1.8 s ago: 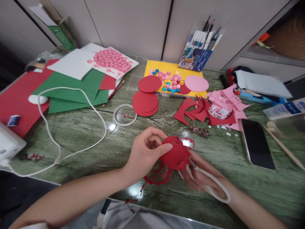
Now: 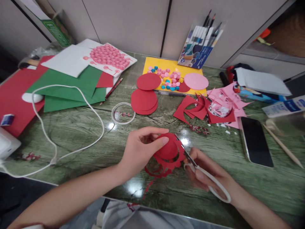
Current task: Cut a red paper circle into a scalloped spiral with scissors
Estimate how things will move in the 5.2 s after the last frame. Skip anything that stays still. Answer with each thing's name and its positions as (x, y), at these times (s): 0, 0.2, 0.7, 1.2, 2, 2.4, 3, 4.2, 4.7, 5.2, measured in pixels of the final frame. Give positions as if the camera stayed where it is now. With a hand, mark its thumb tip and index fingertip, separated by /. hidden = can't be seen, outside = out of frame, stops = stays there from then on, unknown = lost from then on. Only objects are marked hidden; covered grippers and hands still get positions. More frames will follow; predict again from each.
red paper circle with scalloped spiral cut: (168, 150) (167, 150) (160, 155) (161, 159) (154, 169) (152, 174) (162, 152) (171, 156) (171, 155) (169, 153)
white-handled scissors: (196, 167) (197, 168) (200, 171) (200, 175) (199, 183) (199, 179) (200, 171) (192, 169) (193, 169) (195, 168)
left hand: (169, 139)/(168, 132) (169, 139)/(170, 133) (168, 144)/(171, 139) (169, 150)/(172, 145) (165, 161)/(170, 159) (164, 167)/(170, 168) (170, 142)/(170, 137) (174, 144)/(164, 145) (173, 143)/(166, 142) (173, 142)/(170, 138)
right hand: (195, 171)/(192, 170) (196, 171)/(193, 170) (199, 177)/(198, 175) (200, 180)/(196, 176) (198, 188)/(195, 187) unknown

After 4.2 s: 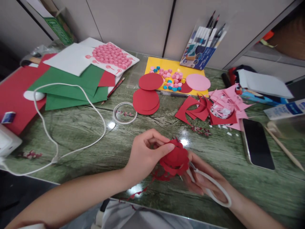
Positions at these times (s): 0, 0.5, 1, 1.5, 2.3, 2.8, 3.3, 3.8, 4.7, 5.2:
red paper circle with scalloped spiral cut: (174, 156) (173, 156) (171, 153) (166, 154) (168, 147) (168, 152) (164, 157) (159, 166) (166, 156) (174, 153)
white-handled scissors: (195, 170) (195, 170) (198, 169) (203, 171) (206, 170) (205, 171) (205, 176) (205, 176) (205, 176) (199, 172)
left hand: (177, 145)/(167, 145) (176, 144)/(169, 142) (176, 143)/(172, 139) (174, 145)/(174, 139) (172, 139)/(171, 133) (174, 145)/(175, 139) (172, 149)/(173, 144) (170, 158)/(173, 154) (173, 150)/(175, 143) (175, 143)/(170, 141)
right hand: (197, 176)/(190, 173) (195, 174)/(190, 173) (198, 173)/(193, 173) (202, 174)/(200, 174) (202, 172)/(199, 169) (203, 175)/(197, 172) (204, 180)/(200, 179) unknown

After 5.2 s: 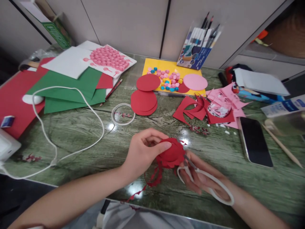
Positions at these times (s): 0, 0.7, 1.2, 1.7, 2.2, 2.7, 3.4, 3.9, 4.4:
red paper circle with scalloped spiral cut: (171, 153) (172, 153) (170, 153) (168, 151) (163, 151) (160, 152) (163, 148) (163, 149) (161, 140)
white-handled scissors: (196, 170) (189, 169) (191, 169) (194, 169) (196, 170) (197, 172) (196, 170) (196, 170) hidden
left hand: (172, 143)/(167, 140) (172, 145)/(167, 143) (171, 142)/(168, 138) (170, 141)/(170, 135) (171, 142)/(171, 136) (168, 144)/(170, 138) (168, 140)/(168, 135) (169, 139)/(168, 134) (163, 130)/(161, 125)
right hand: (200, 176)/(187, 172) (189, 172)/(184, 172) (190, 172)/(187, 174) (191, 171)/(189, 172) (194, 173)/(192, 174) (195, 177)/(194, 177) (193, 174)/(190, 172) (192, 173)/(190, 171) unknown

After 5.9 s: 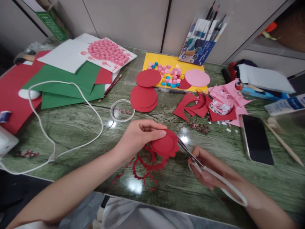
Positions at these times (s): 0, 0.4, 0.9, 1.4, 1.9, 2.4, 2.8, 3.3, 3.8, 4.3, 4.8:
red paper circle with scalloped spiral cut: (164, 143) (165, 147) (162, 152) (159, 160) (161, 156) (171, 149) (170, 147) (171, 148) (173, 149) (172, 148) (170, 147)
white-handled scissors: (203, 168) (200, 168) (202, 173) (201, 179) (203, 177) (199, 168) (196, 168) (197, 166) (195, 166) (194, 165) (197, 165)
left hand: (168, 133)/(166, 129) (171, 138)/(169, 134) (171, 143)/(170, 139) (168, 152)/(169, 148) (167, 147)/(169, 144) (171, 138)/(167, 136) (170, 138)/(167, 135) (172, 140)/(168, 137) (172, 140)/(167, 138) (172, 140)/(168, 137) (171, 138)/(170, 133)
right hand: (201, 171)/(196, 168) (198, 172)/(193, 168) (199, 177)/(195, 174) (193, 187)/(194, 182) (197, 181)/(194, 179) (206, 174)/(186, 168) (199, 172)/(183, 165) (197, 168)/(192, 168) (194, 167)/(189, 168) (192, 166)/(189, 168) (195, 168)/(192, 168)

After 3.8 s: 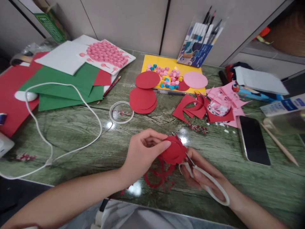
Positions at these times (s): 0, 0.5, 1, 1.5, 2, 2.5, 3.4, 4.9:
red paper circle with scalloped spiral cut: (172, 151) (171, 150) (170, 149) (167, 150) (163, 155) (157, 163) (158, 164) (160, 163)
white-handled scissors: (194, 167) (194, 167) (196, 167) (200, 168) (203, 173) (202, 178) hidden hidden
left hand: (171, 142)/(166, 140) (171, 142)/(167, 139) (170, 140)/(169, 135) (171, 141)/(171, 136) (170, 145)/(172, 141) (167, 155)/(171, 154) (167, 156)/(170, 154) (168, 152)/(171, 152)
right hand: (193, 169)/(188, 170) (192, 168)/(189, 170) (194, 169)/(191, 170) (197, 172)/(196, 172) (202, 179)/(199, 176) (198, 185)/(200, 183) unknown

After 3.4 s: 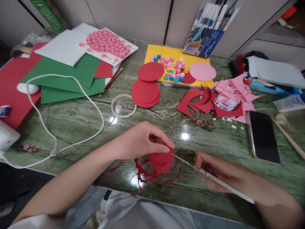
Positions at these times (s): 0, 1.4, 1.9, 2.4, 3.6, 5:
red paper circle with scalloped spiral cut: (161, 158) (163, 157) (166, 153) (175, 148) (179, 146) (172, 141)
white-handled scissors: hidden hidden (205, 169) (207, 164) (201, 163) (201, 162)
left hand: (171, 150)/(174, 149) (172, 146)/(175, 147) (173, 144)/(176, 142) (178, 139)/(174, 135) (178, 139)/(178, 132) (174, 133)/(171, 129)

